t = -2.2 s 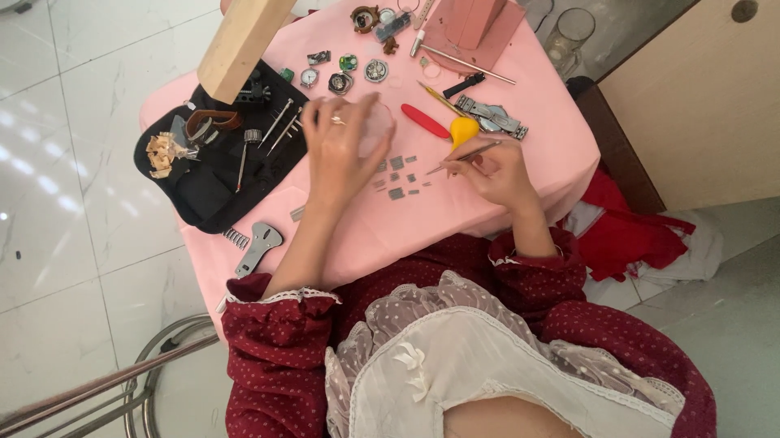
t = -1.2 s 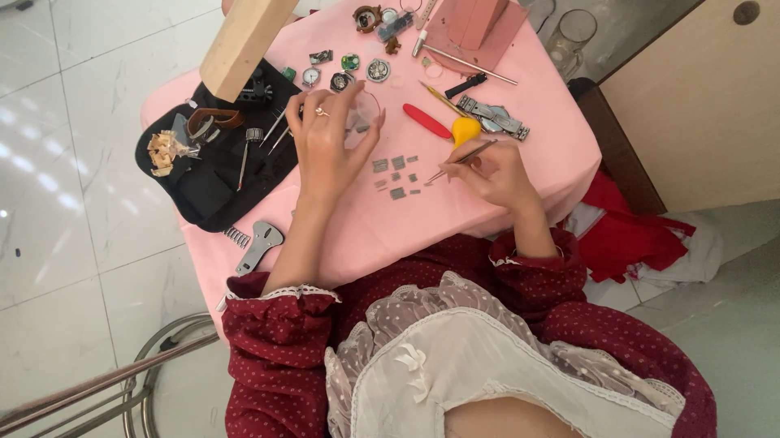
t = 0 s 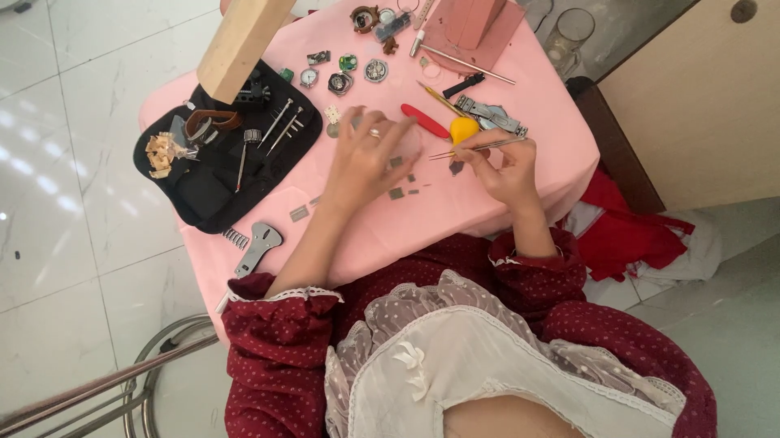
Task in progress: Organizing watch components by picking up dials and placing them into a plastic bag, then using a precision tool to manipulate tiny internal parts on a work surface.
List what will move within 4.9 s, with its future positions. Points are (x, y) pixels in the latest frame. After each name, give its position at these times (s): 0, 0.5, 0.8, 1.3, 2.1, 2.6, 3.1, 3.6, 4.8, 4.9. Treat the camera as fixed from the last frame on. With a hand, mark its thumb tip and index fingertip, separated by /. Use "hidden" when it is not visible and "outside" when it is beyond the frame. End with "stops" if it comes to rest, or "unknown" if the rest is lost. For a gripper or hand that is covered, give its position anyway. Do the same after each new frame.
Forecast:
small clear round plastic container: (400, 146) (348, 116) (359, 120) (399, 147) (396, 143) (341, 114) (344, 114) (371, 147) (383, 154) (383, 154)
metal tweezers: (477, 148) (465, 157) (458, 163) (471, 154) (481, 149) (470, 149) (453, 138) (440, 144) (439, 154) (439, 153)
tiny metal watch pin: (427, 185) (427, 185) (426, 185) (429, 169) hidden hidden hidden hidden hidden hidden
left hand: (413, 152)/(413, 118) (371, 109)/(358, 91) (378, 120)/(361, 91) (408, 155)/(409, 124) (404, 152)/(402, 119) (372, 107)/(353, 85) (367, 117)/(347, 87) (383, 162)/(382, 126) (390, 170)/(393, 132) (391, 171)/(393, 133)
right hand: (454, 150)/(457, 148) (443, 162)/(448, 162) (438, 170)/(442, 167) (448, 158)/(452, 157) (458, 149)/(461, 149) (449, 152)/(452, 150) (432, 148)/(435, 137) (418, 154)/(422, 153) stops

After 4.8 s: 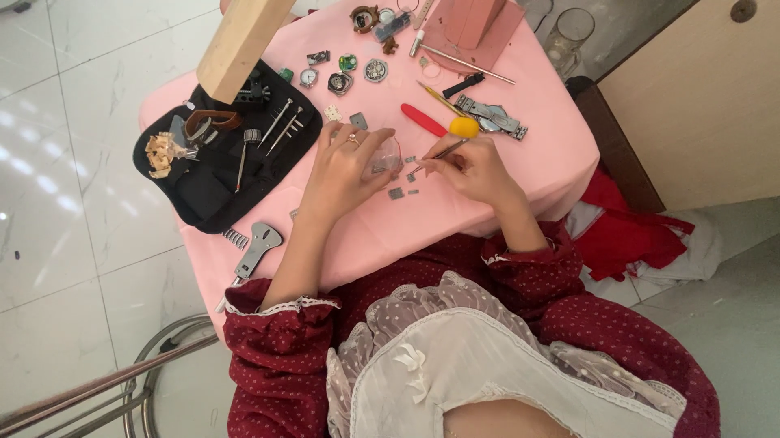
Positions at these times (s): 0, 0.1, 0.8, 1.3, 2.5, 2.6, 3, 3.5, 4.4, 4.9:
small clear round plastic container: (383, 155) (383, 154) (398, 163) (375, 147) (390, 156) (383, 153) (362, 138) (360, 135) (364, 138) (366, 139)
metal tweezers: (439, 155) (439, 154) (459, 147) (441, 154) (454, 149) (453, 150) (448, 150) (447, 151) (438, 157) (441, 156)
left hand: (390, 171)/(393, 133) (391, 172)/(393, 134) (406, 177)/(408, 141) (385, 162)/(386, 124) (397, 174)/(401, 136) (392, 170)/(394, 131) (380, 152)/(371, 113) stops
right hand: (419, 161)/(423, 158) (419, 161)/(423, 158) (438, 150)/(439, 151) (423, 159)/(425, 159) (433, 153)/(436, 152) (432, 153)/(435, 153) (426, 154)/(431, 153) (426, 156)/(430, 155) (420, 162)/(421, 162) (422, 163)/(425, 161)

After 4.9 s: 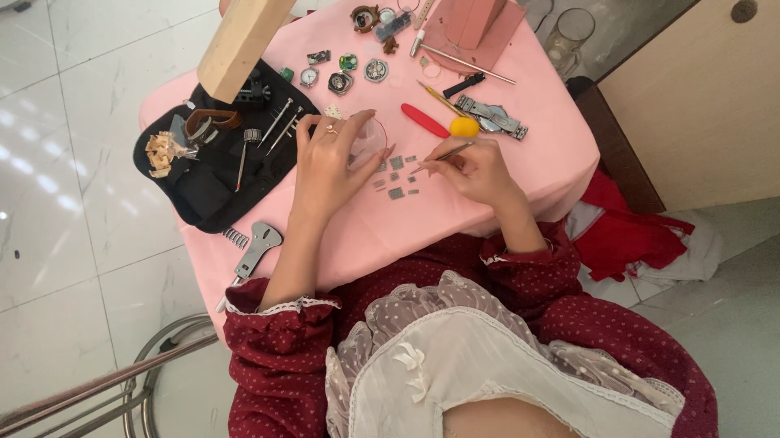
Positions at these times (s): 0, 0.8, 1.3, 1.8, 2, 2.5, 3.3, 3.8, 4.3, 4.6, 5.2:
small clear round plastic container: (367, 139) (403, 160) (385, 149) stops
metal tweezers: (441, 156) (462, 149) (464, 143) (443, 152) (443, 152) (445, 151) (439, 157) (440, 157) (447, 153) (471, 142) (454, 149)
left hand: (381, 149)/(372, 113) (413, 175)/(413, 138) (398, 161)/(393, 124) (393, 154)/(387, 120) (393, 154)/(388, 121) stops
right hand: (422, 162)/(426, 161) (435, 149)/(439, 151) (444, 140)/(446, 143) (426, 156)/(428, 156) (426, 157)/(429, 157) (426, 156)/(429, 156) (424, 161)/(426, 161) (425, 162)/(426, 161) (427, 158)/(430, 158) (445, 143)/(448, 144) (431, 153)/(435, 152)

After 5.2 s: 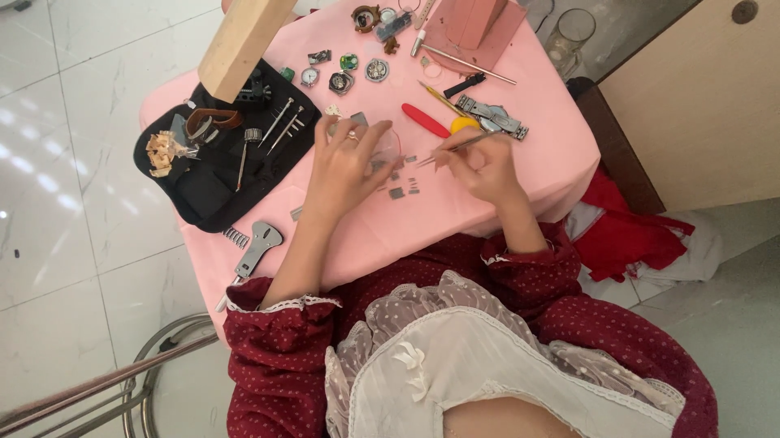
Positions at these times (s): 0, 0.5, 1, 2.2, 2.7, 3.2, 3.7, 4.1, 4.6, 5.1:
small clear round plastic container: (381, 147) (379, 145) (389, 152) (383, 148) (408, 163) (385, 147) (385, 148) (389, 151) (397, 153) (345, 122)
metal tweezers: (455, 148) (440, 157) (465, 146) (457, 151) (463, 150) (445, 160) (442, 164) (462, 151) (473, 145) (445, 161)
left hand: (395, 160)/(390, 125) (392, 156)/(388, 122) (400, 166)/(397, 132) (395, 160)/(391, 126) (417, 179)/(418, 143) (395, 162)/(392, 125) (395, 162)/(394, 126) (399, 164)/(395, 130) (409, 168)/(406, 131) (338, 107)/(352, 96)
right hand: (431, 153)/(435, 152) (424, 161)/(426, 162) (442, 146)/(446, 147) (440, 151)/(445, 154) (447, 149)/(450, 152) (431, 165)/(431, 166) (427, 169)/(428, 168) (442, 153)/(445, 152) (454, 143)/(456, 142) (428, 166)/(429, 166)

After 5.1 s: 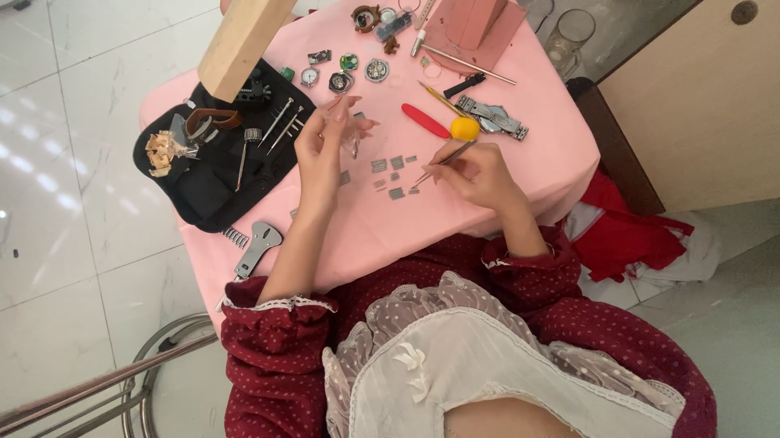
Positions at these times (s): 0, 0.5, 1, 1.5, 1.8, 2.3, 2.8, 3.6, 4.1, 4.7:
small clear round plastic container: (345, 123) (349, 127) (376, 138) (400, 155) (396, 151) (377, 138) (378, 139) (391, 148) stops
metal tweezers: (445, 162) (445, 162) (460, 153) (476, 146) (471, 146) (476, 166) (475, 163) (463, 134) (458, 128) (471, 126)
left hand: (338, 108)/(352, 96) (351, 114)/(351, 94) (394, 144)/(375, 113) (402, 168)/(401, 135) (403, 165)/(399, 130) (394, 147)/(377, 115) (398, 150)/(378, 116) (404, 162)/(396, 127) stops
right hand: (428, 167)/(429, 167) (427, 169)/(430, 169) (436, 155)/(442, 154) (453, 143)/(458, 144) (448, 143)/(451, 144) (454, 167)/(456, 165) (456, 164)/(459, 165) (442, 131)/(445, 138) (440, 126)/(438, 133) (447, 122)/(450, 130)

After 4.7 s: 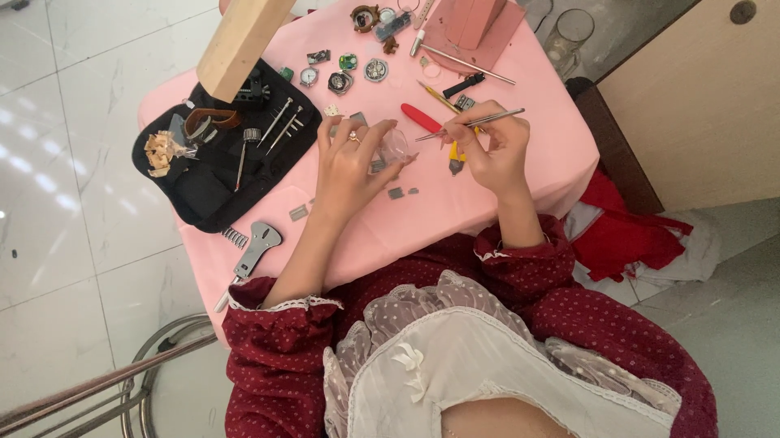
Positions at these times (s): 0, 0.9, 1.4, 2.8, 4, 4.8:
small clear round plastic container: (389, 146) (333, 118) (331, 118) (347, 124) (407, 163) (350, 129)
metal tweezers: (470, 124) (445, 166) (445, 166) (444, 166) (475, 155) (473, 140)
left hand: (402, 159)/(394, 123) (346, 107)/(337, 92) (334, 104)/(334, 90) (374, 124)/(352, 98) (409, 172)/(412, 145) (380, 133)/(369, 114)
right hand: (447, 121)/(450, 129) (427, 173)/(429, 171) (427, 174)/(429, 172) (427, 173)/(429, 172) (455, 151)/(459, 153) (453, 138)/(460, 136)

